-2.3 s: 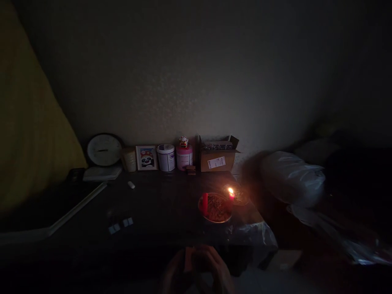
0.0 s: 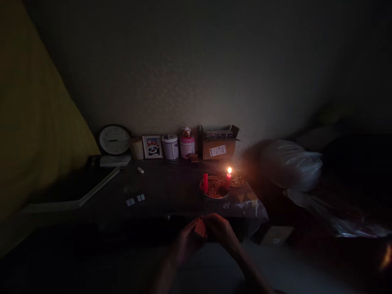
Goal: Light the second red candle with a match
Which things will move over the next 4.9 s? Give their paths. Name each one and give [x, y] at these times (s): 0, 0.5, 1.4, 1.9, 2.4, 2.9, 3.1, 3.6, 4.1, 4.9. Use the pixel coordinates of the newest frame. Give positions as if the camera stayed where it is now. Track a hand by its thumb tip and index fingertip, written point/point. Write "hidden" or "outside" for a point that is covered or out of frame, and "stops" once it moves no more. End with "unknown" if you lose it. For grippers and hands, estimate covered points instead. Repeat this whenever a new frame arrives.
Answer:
small matchbox: [200, 229] [201, 237] [202, 239] [204, 243] [204, 239] [204, 238] [204, 238] [202, 234] [201, 231] [197, 219]
left hand: [197, 220]/[203, 218] [200, 225]/[206, 229] [200, 232]/[206, 229] [205, 238]/[209, 231] [203, 234]/[207, 228] [202, 233]/[206, 226] [203, 233]/[206, 226] [198, 230]/[203, 223] [196, 229]/[202, 220] [192, 221]/[197, 213]
right hand: [205, 221]/[204, 223] [206, 230]/[202, 233] [209, 238]/[208, 239] [211, 241]/[209, 241] [213, 237]/[211, 237] [216, 235]/[213, 235] [212, 235]/[211, 235] [216, 220]/[216, 221] [220, 215]/[220, 211] [214, 214]/[214, 216]

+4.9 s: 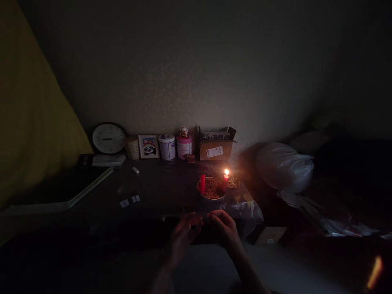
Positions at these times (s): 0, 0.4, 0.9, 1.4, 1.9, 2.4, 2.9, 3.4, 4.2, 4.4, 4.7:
small matchbox: [194, 220] [195, 217] [194, 217] [193, 217] [193, 217] [187, 217] [187, 217] [188, 218] [187, 218] stops
wooden match: [206, 216] [202, 215] [201, 215] [201, 214] [200, 217] [217, 206] [222, 202] [219, 200] [212, 183] [209, 179] [208, 177]
left hand: [189, 222]/[194, 214] [191, 218]/[194, 211] [191, 217]/[193, 212] [194, 216]/[194, 214] [194, 215]/[193, 214] [187, 215]/[188, 213] stops
right hand: [212, 215]/[211, 217] [208, 220]/[205, 220] [207, 221]/[202, 220] [207, 220]/[202, 219] [208, 222]/[202, 221] [221, 207]/[219, 208] [225, 205]/[224, 205] [223, 204]/[222, 203] [216, 188]/[217, 187] [213, 184]/[214, 184] [211, 179]/[212, 181]

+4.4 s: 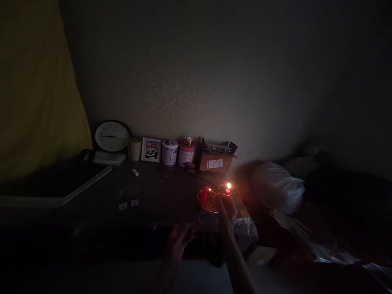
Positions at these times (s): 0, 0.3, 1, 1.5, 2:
wooden match: [213, 192] [212, 189] [211, 188] [210, 188] [230, 192]
right hand: [217, 197]/[217, 197] [215, 192]/[214, 193] [213, 190]/[212, 191] [214, 191]/[212, 191] [235, 193]/[233, 198]

